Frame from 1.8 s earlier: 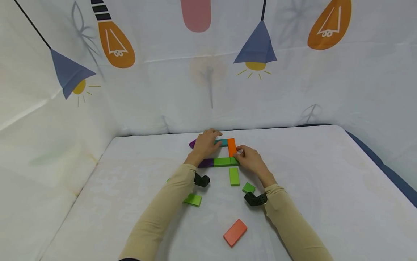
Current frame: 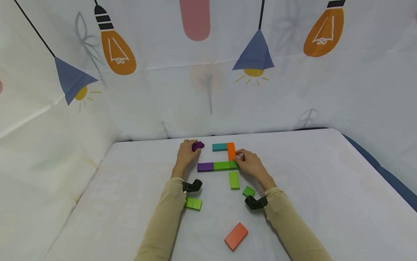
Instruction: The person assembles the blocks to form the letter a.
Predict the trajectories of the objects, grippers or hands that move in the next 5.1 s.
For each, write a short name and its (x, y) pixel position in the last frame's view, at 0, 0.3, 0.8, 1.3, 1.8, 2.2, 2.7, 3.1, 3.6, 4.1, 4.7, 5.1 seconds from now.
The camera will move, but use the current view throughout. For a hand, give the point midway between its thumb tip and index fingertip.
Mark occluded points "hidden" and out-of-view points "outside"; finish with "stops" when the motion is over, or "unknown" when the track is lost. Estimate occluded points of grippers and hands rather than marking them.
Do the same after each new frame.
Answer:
dark purple block: (197, 146) (197, 146) (198, 147) (201, 148) (202, 149) stops
left hand: (199, 145) (198, 146) (199, 146) (202, 147) (204, 149) (205, 150) (206, 150) (206, 150) (206, 150) (206, 150) (201, 145) (199, 147)
right hand: (236, 158) (236, 157) (237, 157) (237, 158) (236, 159) (236, 160) (236, 160) (236, 160) (236, 160) (236, 160) (237, 159) (242, 168)

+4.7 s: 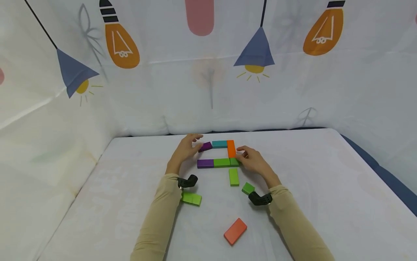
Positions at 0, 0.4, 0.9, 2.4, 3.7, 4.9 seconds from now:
green rectangular block: hidden (175, 181) (175, 181) (175, 183) (182, 179) (185, 171)
left hand: (202, 140) (200, 143) (187, 167) (178, 191) (185, 182) (190, 171)
right hand: (237, 155) (242, 163) (241, 174) (235, 182) (235, 182) (237, 174)

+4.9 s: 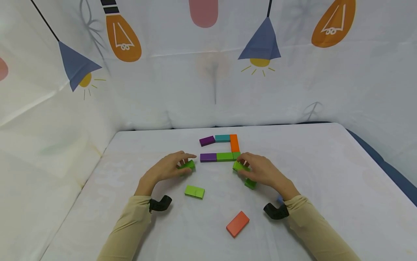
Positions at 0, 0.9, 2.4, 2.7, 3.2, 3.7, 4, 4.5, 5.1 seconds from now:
right hand: (239, 170) (240, 165) (242, 165) (242, 165) (240, 163) stops

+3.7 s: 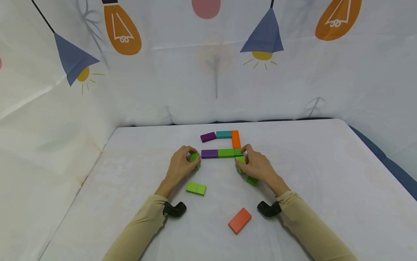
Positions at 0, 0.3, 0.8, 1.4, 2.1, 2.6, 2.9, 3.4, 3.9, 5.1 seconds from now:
lime green rectangular block: (196, 188) (196, 188) (196, 188) (196, 188) (196, 188) (196, 188) (196, 188) (195, 188) (200, 184) (208, 177)
right hand: (241, 159) (242, 158) (241, 157) (242, 158) (243, 157) (229, 167) (215, 178) (199, 192) (205, 187) (213, 181)

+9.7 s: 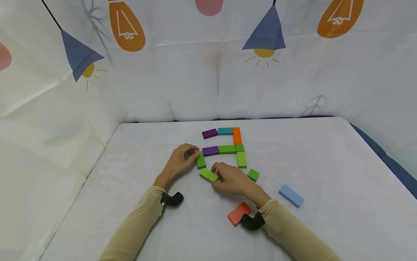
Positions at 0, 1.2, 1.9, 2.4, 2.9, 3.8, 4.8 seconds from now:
left hand: (199, 153) (199, 159) (199, 160) (199, 158) (198, 156) (214, 182) (213, 182)
right hand: (212, 181) (212, 183) (213, 183) (212, 181) (212, 180) (227, 198) (237, 217)

